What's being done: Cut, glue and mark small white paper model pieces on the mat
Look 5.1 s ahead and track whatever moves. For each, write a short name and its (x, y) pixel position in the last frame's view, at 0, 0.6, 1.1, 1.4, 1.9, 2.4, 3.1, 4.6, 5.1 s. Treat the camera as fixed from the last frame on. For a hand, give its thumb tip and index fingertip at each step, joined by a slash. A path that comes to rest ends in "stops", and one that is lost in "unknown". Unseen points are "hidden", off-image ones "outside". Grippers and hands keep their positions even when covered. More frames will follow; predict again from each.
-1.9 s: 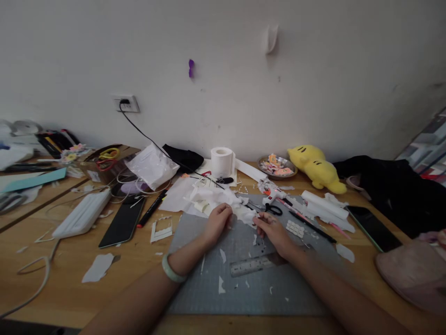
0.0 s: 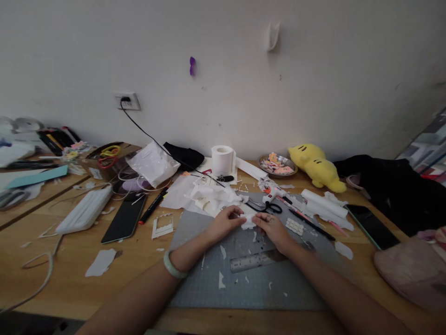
orange and white marker pen: (295, 206) (295, 206) (295, 206) (295, 206) (295, 206) (297, 207) (301, 217) (256, 212) (270, 214)
left hand: (245, 219)/(243, 216) (246, 225)/(241, 214) (242, 221)/(243, 211) (228, 217)/(238, 208) (225, 224)/(242, 217) (227, 228)/(243, 231) (244, 221)/(250, 210) (240, 213)/(239, 205) (249, 238)/(242, 239)
right hand: (251, 217)/(252, 223) (250, 219)/(252, 225) (250, 220)/(251, 226) (250, 222)/(253, 228) (259, 215)/(262, 223) (299, 212)/(301, 216) (315, 223)/(310, 222) (251, 200)/(248, 219) (254, 207)/(253, 212)

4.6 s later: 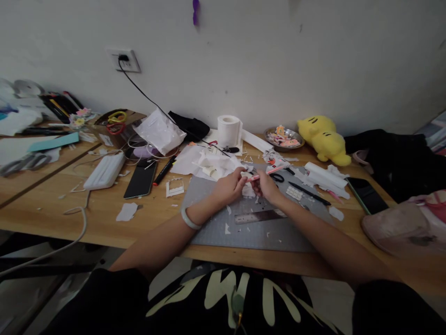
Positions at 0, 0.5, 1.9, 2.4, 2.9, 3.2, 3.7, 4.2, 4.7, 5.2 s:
orange and white marker pen: (261, 177) (272, 178) (272, 177) (274, 176) (277, 178) (278, 176) (278, 175) stops
left hand: (245, 177)/(245, 172) (253, 199)/(246, 200) (245, 195)/(247, 187) (245, 198)/(250, 188) stops
right hand: (256, 167)/(253, 184) (259, 174)/(258, 179) (261, 186)/(261, 185) (262, 187)/(259, 185) (264, 189)/(262, 190) (265, 188)/(264, 188) stops

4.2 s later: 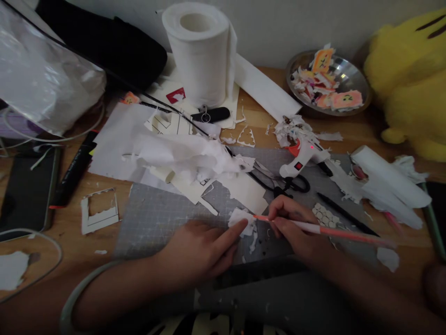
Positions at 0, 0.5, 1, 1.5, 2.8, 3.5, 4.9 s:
orange and white marker pen: (319, 230) (323, 228) (324, 228) (317, 237) (325, 238) (320, 240) (320, 245)
right hand: (274, 220)/(270, 223) (276, 219)/(273, 222) (277, 219)/(275, 224) (273, 229)/(270, 234) (278, 231)/(273, 238) (276, 230)/(272, 236) (275, 227)/(272, 231)

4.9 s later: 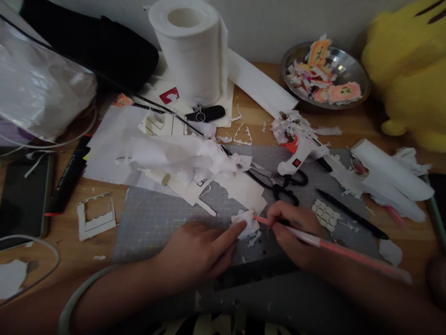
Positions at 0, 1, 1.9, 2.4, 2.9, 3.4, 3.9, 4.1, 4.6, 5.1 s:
small white paper model piece: (245, 223) (237, 219) stops
orange and white marker pen: (321, 243) (309, 250) (310, 237) (313, 240) (311, 238) (311, 235) (311, 234) (311, 232) (312, 230) (308, 233)
right hand: (274, 226)/(271, 230) (269, 234)/(263, 239) (269, 237)/(267, 244) (268, 228)/(264, 233) (269, 227)/(264, 232) (265, 225)/(262, 232) (265, 223)/(264, 229) stops

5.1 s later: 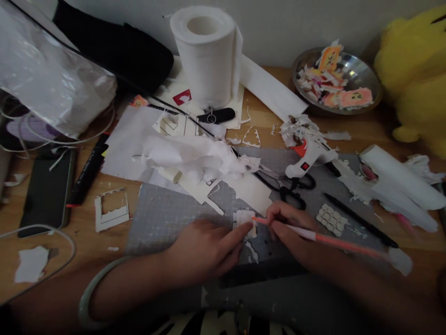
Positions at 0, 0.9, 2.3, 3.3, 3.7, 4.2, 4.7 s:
orange and white marker pen: (316, 236) (317, 239) (317, 234) (321, 227) (319, 232) (317, 232) (297, 239)
left hand: (237, 246)/(250, 227) (237, 246)/(250, 227) (236, 246)/(247, 231) (237, 247)/(247, 232) (237, 246)/(247, 231) (237, 246)/(247, 232) (237, 243)/(234, 230)
right hand: (270, 224)/(270, 229) (272, 227)/(269, 231) (274, 225)/(272, 230) (274, 224)/(273, 228) (273, 228)/(272, 233) (271, 229)/(270, 233) (267, 224)/(257, 215)

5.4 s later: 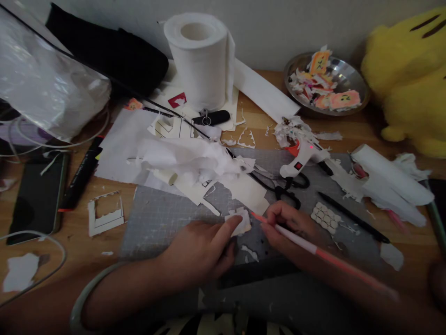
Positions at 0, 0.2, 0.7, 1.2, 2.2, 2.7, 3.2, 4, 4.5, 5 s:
orange and white marker pen: (316, 251) (313, 248) (307, 250) (307, 254) (308, 248) (315, 235) (312, 241) (321, 247) (313, 250) (313, 252)

